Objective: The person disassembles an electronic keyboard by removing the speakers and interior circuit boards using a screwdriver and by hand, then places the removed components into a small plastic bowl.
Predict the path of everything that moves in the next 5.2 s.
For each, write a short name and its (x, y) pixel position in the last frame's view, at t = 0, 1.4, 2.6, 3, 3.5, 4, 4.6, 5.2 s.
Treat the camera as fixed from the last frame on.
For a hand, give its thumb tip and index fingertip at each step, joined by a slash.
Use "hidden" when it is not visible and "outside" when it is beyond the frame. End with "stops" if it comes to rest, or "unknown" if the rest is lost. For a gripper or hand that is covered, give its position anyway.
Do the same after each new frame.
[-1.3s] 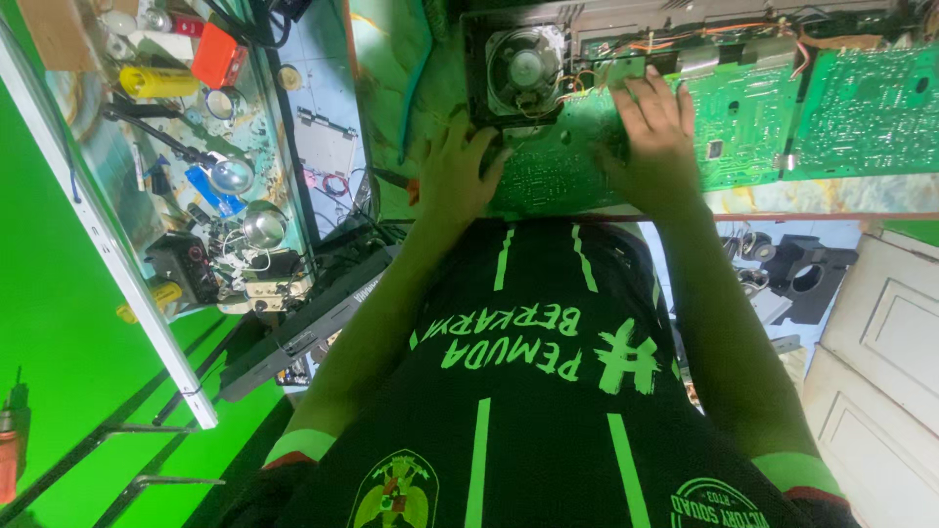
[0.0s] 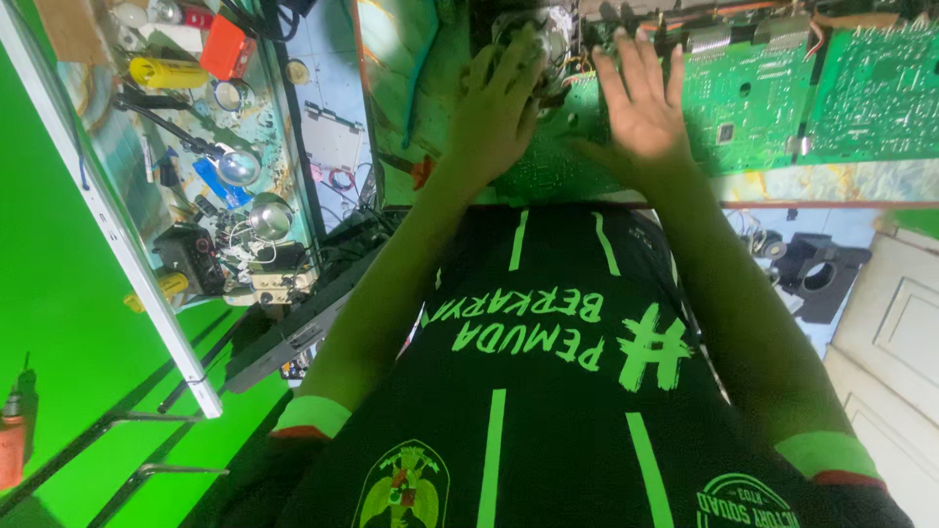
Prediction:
left hand: (532, 106)/(540, 57) (545, 90)/(545, 67) (532, 72)/(538, 24) (530, 72)/(544, 12) (542, 60)/(537, 57) (717, 86)/(711, 70) (938, 179)/outside outside
right hand: (560, 141)/(603, 47) (560, 121)/(578, 70) (564, 122)/(592, 63) (559, 119)/(590, 53) (643, 75)/(643, 80) outside outside outside

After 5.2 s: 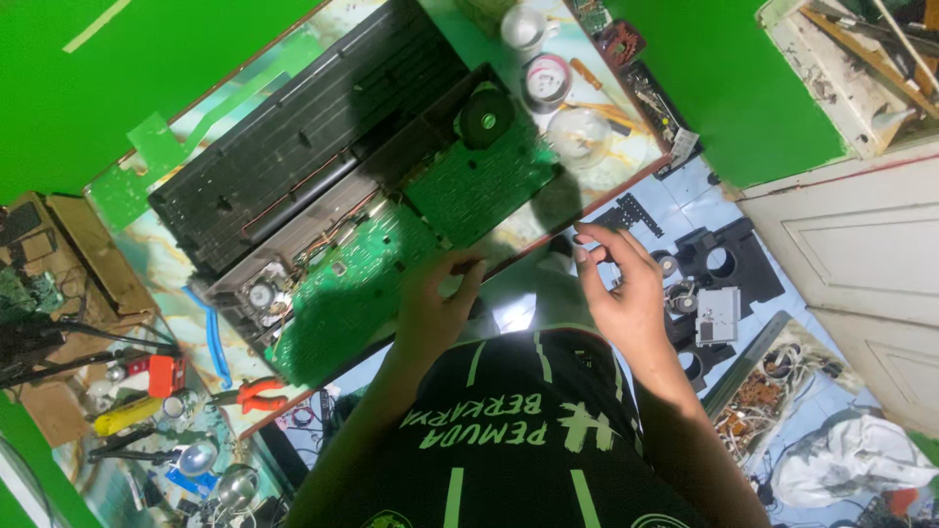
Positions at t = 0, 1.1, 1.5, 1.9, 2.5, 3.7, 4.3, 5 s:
left hand: (482, 270)/(478, 255) (560, 190)/(554, 189) (489, 242)/(484, 237) (451, 281)/(448, 277) (413, 310)/(416, 306) (455, 317)/(445, 302) (486, 288)/(479, 271) (481, 293)/(479, 268)
right hand: (582, 255)/(582, 229) (631, 144)/(625, 142) (568, 161)/(565, 161) (516, 205)/(509, 203) (504, 242)/(502, 241) (500, 252)/(495, 246) (510, 265)/(492, 251) (509, 262)/(494, 250)

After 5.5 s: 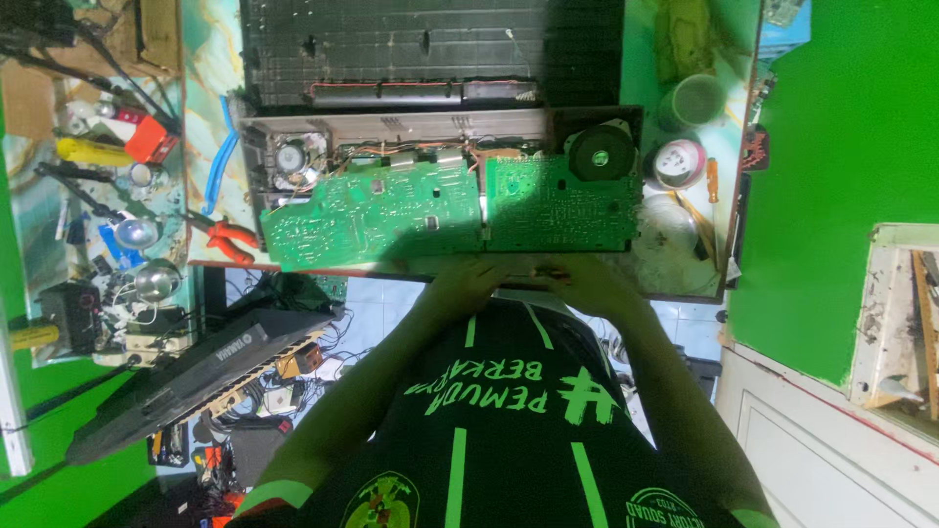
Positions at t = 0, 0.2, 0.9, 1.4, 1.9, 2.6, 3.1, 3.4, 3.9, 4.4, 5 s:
orange-handled screwdriver: hidden (569, 274) (575, 272) (621, 282) (643, 232) (631, 218) (632, 241) (637, 228) (645, 228) (630, 228) (649, 226)
left hand: (495, 292)/(501, 279) (481, 283)/(486, 271) (441, 278)/(461, 268) (482, 252)/(483, 246) (609, 189)/(628, 217) (643, 227)/(639, 233) (638, 247)/(636, 252) (652, 240)/(641, 243) (660, 240)/(652, 246) (643, 220)/(636, 244) (659, 222)/(659, 230)
right hand: (539, 282)/(533, 268) (556, 279)/(553, 266) (539, 278)/(536, 273) (655, 287)/(639, 280) (685, 266)/(666, 255) (671, 233)/(674, 232) (672, 239)/(675, 238) (664, 238)/(667, 242) (664, 237)/(656, 232) (666, 237)/(672, 229) (681, 228)/(676, 220)

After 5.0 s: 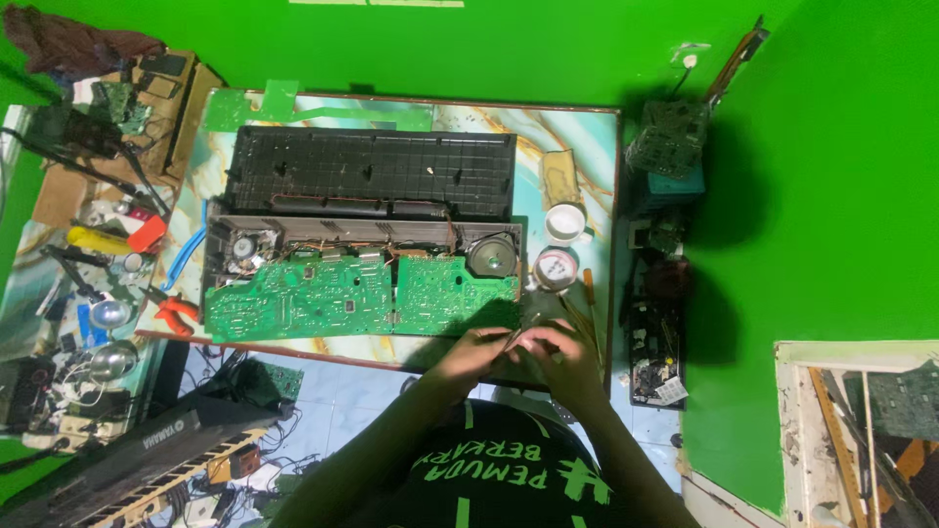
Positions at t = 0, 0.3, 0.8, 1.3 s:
orange-handled screwdriver: (511, 343) (491, 350) (407, 363) (401, 382)
left hand: (516, 340)/(522, 349) (498, 343)/(508, 341) (407, 354)/(413, 351) (397, 367)/(398, 362)
right hand: (525, 346)/(523, 339) (509, 346)/(508, 341) (427, 374)/(421, 350) (388, 394)/(383, 380)

